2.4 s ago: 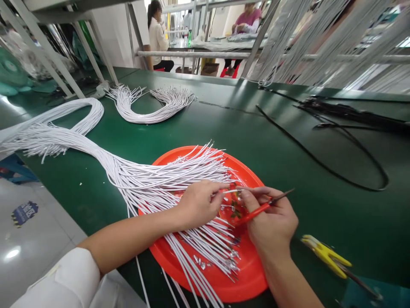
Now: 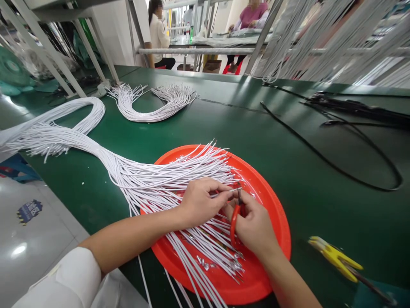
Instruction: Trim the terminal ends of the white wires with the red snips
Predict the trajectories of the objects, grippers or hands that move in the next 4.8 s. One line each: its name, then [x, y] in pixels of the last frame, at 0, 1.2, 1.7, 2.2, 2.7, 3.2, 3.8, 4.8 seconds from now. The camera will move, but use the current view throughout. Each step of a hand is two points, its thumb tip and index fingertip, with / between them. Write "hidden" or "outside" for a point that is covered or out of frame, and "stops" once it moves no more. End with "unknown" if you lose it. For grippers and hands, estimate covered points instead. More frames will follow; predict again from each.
red-handled snips: [236, 216] [241, 217] [258, 211] [251, 213] [261, 210] stops
right hand: [221, 203]/[226, 204] [222, 202]/[227, 200] [238, 194]/[250, 192] [240, 199]/[243, 196] [237, 194]/[250, 192] stops

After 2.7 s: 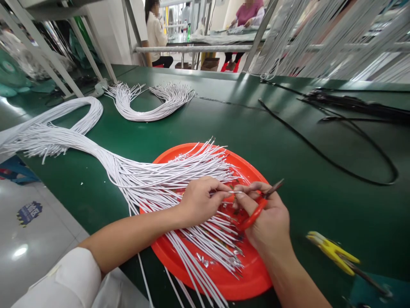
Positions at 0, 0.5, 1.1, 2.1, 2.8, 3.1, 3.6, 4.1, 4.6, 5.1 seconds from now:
red-handled snips: [259, 206] [258, 207] [256, 206] [258, 206] [245, 208] [245, 206] [261, 204] [248, 206] [249, 206] [234, 212]
left hand: [227, 192]/[230, 195] [228, 192]/[230, 195] [231, 195]/[232, 198] [229, 192]/[230, 195] [229, 192]/[231, 197] [227, 192]/[229, 199] [227, 188]/[225, 197] [230, 193]/[230, 198] [230, 194]/[230, 199] [221, 185]/[227, 185]
right hand: [235, 192]/[249, 189] [237, 190]/[250, 191] [237, 191]/[249, 188] [238, 189]/[249, 188] [237, 195]/[244, 191] [237, 197]/[242, 190] [242, 187]/[254, 184] [236, 194]/[242, 189] [238, 195]/[243, 188] [223, 199]/[226, 196]

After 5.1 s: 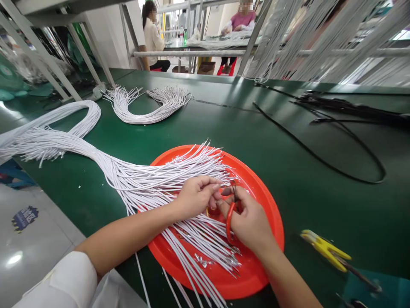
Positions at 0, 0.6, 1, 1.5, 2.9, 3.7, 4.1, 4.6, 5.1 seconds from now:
red-handled snips: [231, 212] [227, 213] [227, 213] [238, 213] [254, 204] [245, 205] [255, 199] [262, 205] [255, 208]
left hand: [218, 186]/[223, 186] [224, 192]/[227, 194] [224, 193]/[226, 195] [220, 188]/[222, 188] [223, 190]/[223, 193] [220, 192]/[223, 194] [223, 194]/[225, 195] [224, 193]/[226, 194] [222, 195]/[228, 199]
right hand: [219, 200]/[222, 197] [218, 202]/[222, 202] [218, 202]/[221, 202] [224, 197]/[228, 194] [235, 188]/[242, 183] [229, 191]/[236, 189] [244, 186]/[249, 187] [243, 185]/[251, 184] [235, 189]/[245, 188]

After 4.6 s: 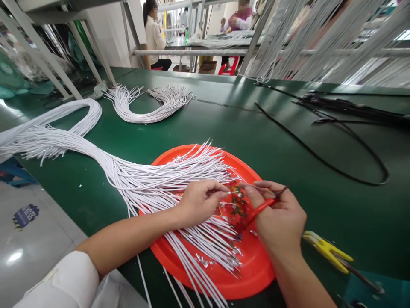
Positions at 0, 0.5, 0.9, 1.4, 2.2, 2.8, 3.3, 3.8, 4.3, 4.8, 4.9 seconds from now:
red-handled snips: [264, 205] [258, 209] [267, 204] [280, 202] [273, 202] [262, 208] [259, 206] [254, 208] stops
left hand: [225, 193]/[227, 194] [224, 195]/[230, 200] [226, 197]/[231, 196] [225, 223]/[223, 226] [232, 199]/[235, 196] [227, 195]/[227, 196] [227, 199]/[231, 201] [225, 197]/[227, 200] stops
right hand: [245, 185]/[253, 184] [237, 190]/[247, 188] [245, 187]/[257, 187] [261, 183]/[274, 185] [252, 184]/[264, 185] [237, 192]/[250, 189] [236, 190]/[247, 189] [234, 190]/[243, 189] [235, 191]/[246, 191] stops

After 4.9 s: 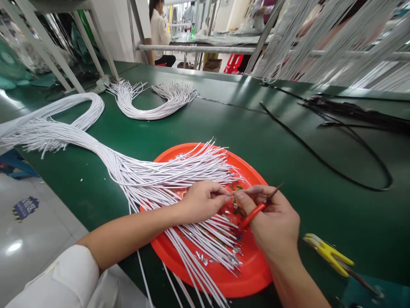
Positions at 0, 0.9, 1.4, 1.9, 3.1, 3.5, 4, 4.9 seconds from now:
red-handled snips: [258, 209] [259, 208] [238, 213] [231, 214] [256, 204] [247, 203] [258, 217] [251, 217]
left hand: [230, 199]/[230, 202] [226, 196]/[229, 201] [225, 189]/[228, 190] [227, 193]/[231, 195] [223, 193]/[226, 200] [220, 199]/[223, 204] [227, 207]/[230, 213] [227, 212]/[231, 215]
right hand: [237, 191]/[248, 192] [240, 190]/[248, 191] [222, 200]/[228, 199] [219, 204]/[225, 206] [243, 202]/[231, 195] [243, 210]/[232, 200] [233, 208]/[242, 207] [241, 214]/[239, 216]

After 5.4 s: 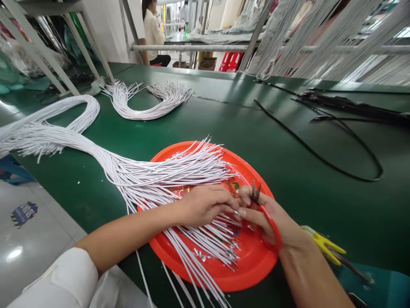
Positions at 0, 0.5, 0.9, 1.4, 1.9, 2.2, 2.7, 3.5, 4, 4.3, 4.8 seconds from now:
red-handled snips: [264, 212] [267, 202] [255, 204] [265, 205] [259, 202] [260, 201] [265, 196] [260, 197] [264, 198] [250, 200] [253, 196]
left hand: [229, 206]/[236, 213] [222, 187]/[223, 189] [224, 188]/[225, 189] [222, 188]/[224, 190] [223, 187]/[225, 188] [221, 190]/[226, 190] [220, 210]/[220, 210] [210, 183]/[217, 180] [206, 184]/[219, 179] [210, 185]/[222, 177] [220, 187]/[229, 183]
right hand: [236, 210]/[247, 204] [241, 186]/[250, 183] [231, 188]/[247, 188] [238, 189]/[253, 188] [236, 186]/[246, 182] [237, 186]/[248, 184] [245, 182]/[258, 181] [241, 182]/[252, 183] [243, 183]/[254, 181] [227, 190]/[237, 174] [236, 183]/[248, 176]

